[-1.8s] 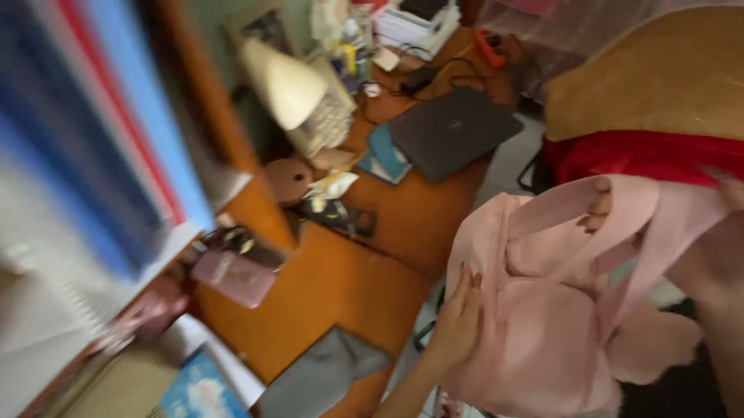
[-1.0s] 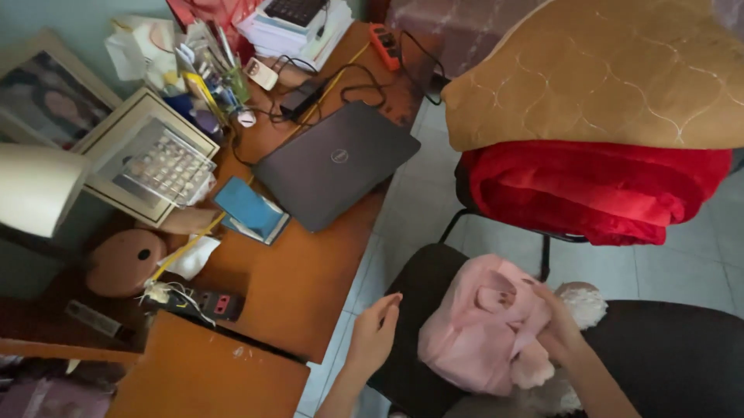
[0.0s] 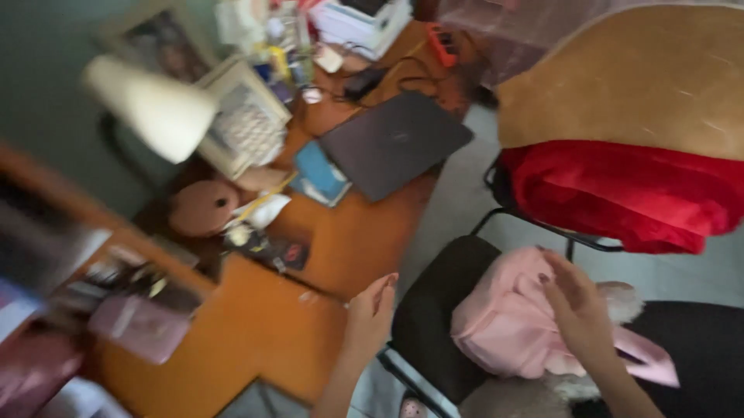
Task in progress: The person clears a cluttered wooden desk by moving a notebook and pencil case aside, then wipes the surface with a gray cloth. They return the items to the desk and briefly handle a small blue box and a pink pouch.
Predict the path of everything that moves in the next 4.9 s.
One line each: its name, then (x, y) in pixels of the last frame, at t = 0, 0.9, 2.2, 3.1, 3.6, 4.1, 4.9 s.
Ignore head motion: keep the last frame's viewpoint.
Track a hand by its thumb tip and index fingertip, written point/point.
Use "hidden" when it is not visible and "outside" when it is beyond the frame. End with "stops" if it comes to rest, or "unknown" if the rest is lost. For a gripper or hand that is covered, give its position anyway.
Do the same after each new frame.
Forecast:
gray cloth: (265, 402) outside (325, 288) (312, 327) (287, 331) (243, 351) (318, 306)
left hand: (388, 289)/(396, 276) outside (248, 353)/(243, 331) (177, 403)/(203, 391) outside outside outside/(226, 409)
right hand: (547, 281)/(547, 254) outside (307, 310)/(312, 272) (269, 379)/(252, 371) (347, 302)/(315, 313) (258, 334)/(248, 303) (232, 251)/(209, 263)

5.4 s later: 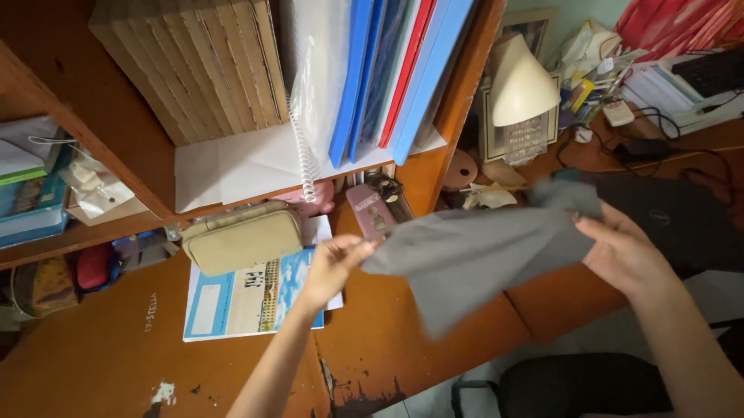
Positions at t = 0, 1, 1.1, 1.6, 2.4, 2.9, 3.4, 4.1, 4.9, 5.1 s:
gray cloth: (477, 255) (438, 298) (433, 305) (431, 306) (448, 297) (414, 292) (427, 281) (435, 263) (454, 252) (456, 247)
left hand: (376, 249)/(380, 252) (378, 315)/(376, 317) (379, 332)/(376, 338) (373, 275)/(368, 275) (464, 324)/(460, 302) (357, 319)/(353, 296) (357, 329)/(363, 308) (366, 325)/(365, 300) (371, 330)/(369, 301) (371, 328)/(372, 301)
right hand: (580, 216)/(564, 204) (531, 324)/(531, 323) (519, 340)/(535, 345) (489, 289)/(500, 278) (490, 288)/(505, 290) (410, 304)/(412, 293) (410, 300)/(416, 274) (409, 279)/(413, 262) (431, 266)/(436, 245) (435, 254)/(441, 233)

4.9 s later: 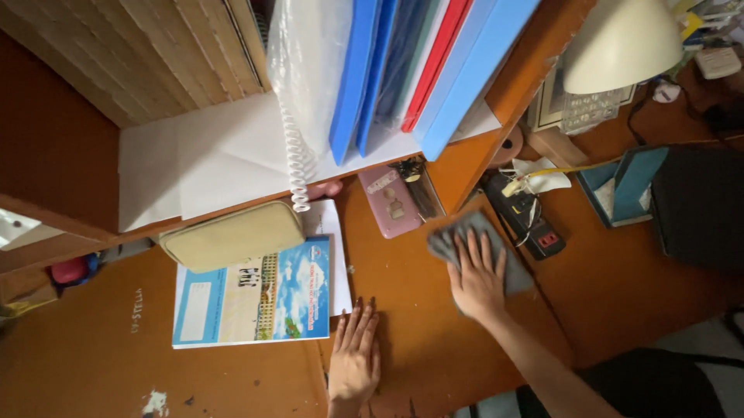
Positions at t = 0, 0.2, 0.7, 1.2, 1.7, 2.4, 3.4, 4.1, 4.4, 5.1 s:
gray cloth: (479, 253) (480, 244) (500, 295) (486, 264) (488, 288) (523, 339) (461, 279) (467, 292) (418, 285) (394, 299)
left hand: (378, 345)/(375, 312) (377, 345)/(378, 313) (379, 344)/(380, 312) (377, 344)/(379, 314) (375, 343)/(379, 312) (374, 343)/(377, 313) (373, 344)/(378, 312) (371, 350)/(371, 314) (361, 355)/(362, 323) outside
right hand: (450, 269)/(457, 243) (455, 252)/(463, 226) (470, 305)/(478, 274) (463, 273)/(468, 246) (463, 305)/(460, 274) (497, 353)/(491, 319) (441, 313)/(429, 285) (444, 328)/(435, 305) (399, 309)/(396, 280) (377, 328)/(366, 301)

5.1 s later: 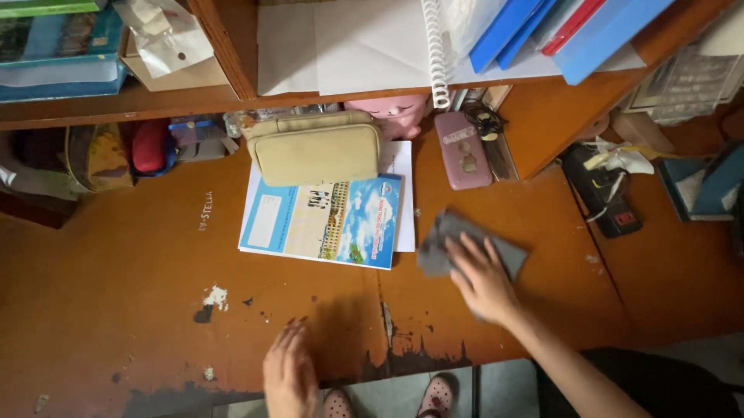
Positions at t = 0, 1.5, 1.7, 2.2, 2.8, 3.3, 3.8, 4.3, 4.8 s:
gray cloth: (470, 251) (486, 271) stops
blue notebook with white papers: (322, 218) (322, 218) (322, 218) (330, 204) (333, 195) (334, 193) (317, 190) (316, 193) (320, 196)
beige pencil case: (315, 149) (315, 149) (315, 149) (315, 149) (345, 139) (321, 154) (308, 162) (305, 164) (310, 167)
left hand: (303, 353)/(303, 328) (250, 339)/(239, 311) (213, 302)/(210, 276) (243, 174)/(236, 163) (314, 146)/(300, 120) (297, 168)/(276, 155) (253, 237)/(253, 239) (282, 230)/(294, 233) (310, 229)/(314, 235)
right hand: (455, 270)/(452, 241) (451, 260)/(470, 235) (414, 236)/(428, 216) (369, 228)/(385, 239) (379, 210)/(385, 215) (406, 181)/(401, 203) (379, 170)/(394, 142) (333, 172)/(331, 121) (336, 167)/(334, 126)

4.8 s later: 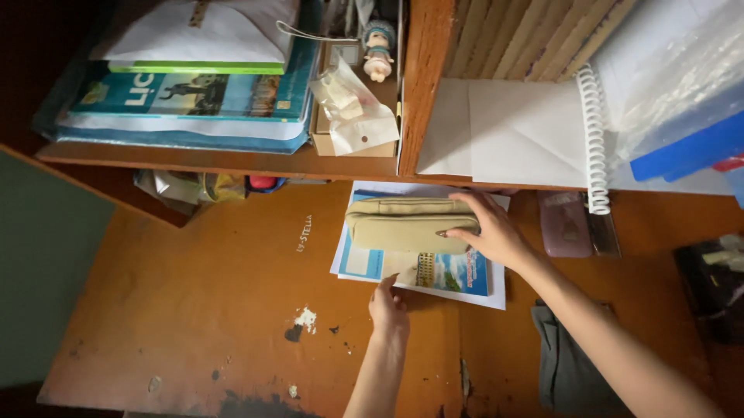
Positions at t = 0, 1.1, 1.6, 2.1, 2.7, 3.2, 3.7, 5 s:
gray cloth: (575, 360) (575, 360) (575, 360) (575, 360) (575, 360) (575, 360) (575, 360) (637, 292)
blue notebook with white papers: (416, 253) (428, 283) (564, 371) outside outside outside outside outside
beige pencil case: (412, 225) (413, 256) (630, 359) outside outside outside outside hidden
left hand: (394, 277)/(394, 279) (410, 301)/(421, 291) (521, 375)/(539, 370) outside outside outside outside (385, 363)/(370, 330)
right hand: (446, 236)/(449, 195) (462, 286)/(464, 262) outside/(711, 413) outside outside outside outside (601, 283)/(609, 262)

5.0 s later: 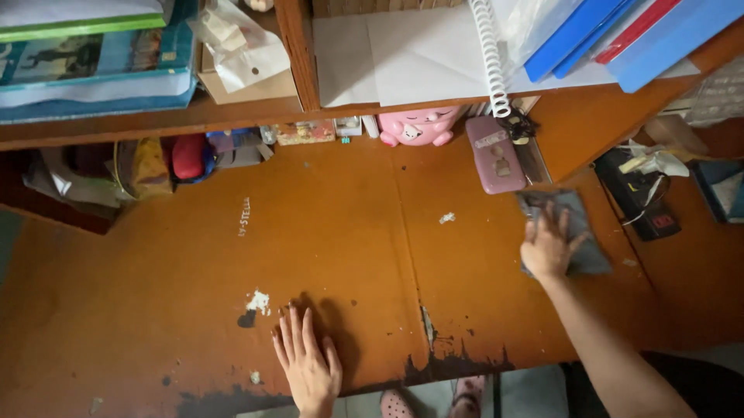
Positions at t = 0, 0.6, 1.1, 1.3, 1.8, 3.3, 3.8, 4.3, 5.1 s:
gray cloth: (563, 232) (556, 238) (524, 264) (621, 263) (461, 323) (449, 254) (455, 202) (419, 229) (434, 192)
left hand: (326, 340)/(306, 310) (326, 337)/(306, 311) (333, 342)/(314, 315) (335, 346)/(317, 318) (359, 360)/(338, 331) (299, 319)/(282, 292) (300, 299)/(281, 274) (296, 298)/(279, 274) (293, 297)/(276, 275)
right hand: (527, 229)/(533, 209) (518, 240)/(527, 214) (502, 288)/(495, 263) (586, 264)/(590, 240) (464, 343)/(450, 328) (427, 274)/(421, 249) (430, 210)/(430, 186) (407, 244)/(394, 226) (409, 203)/(403, 184)

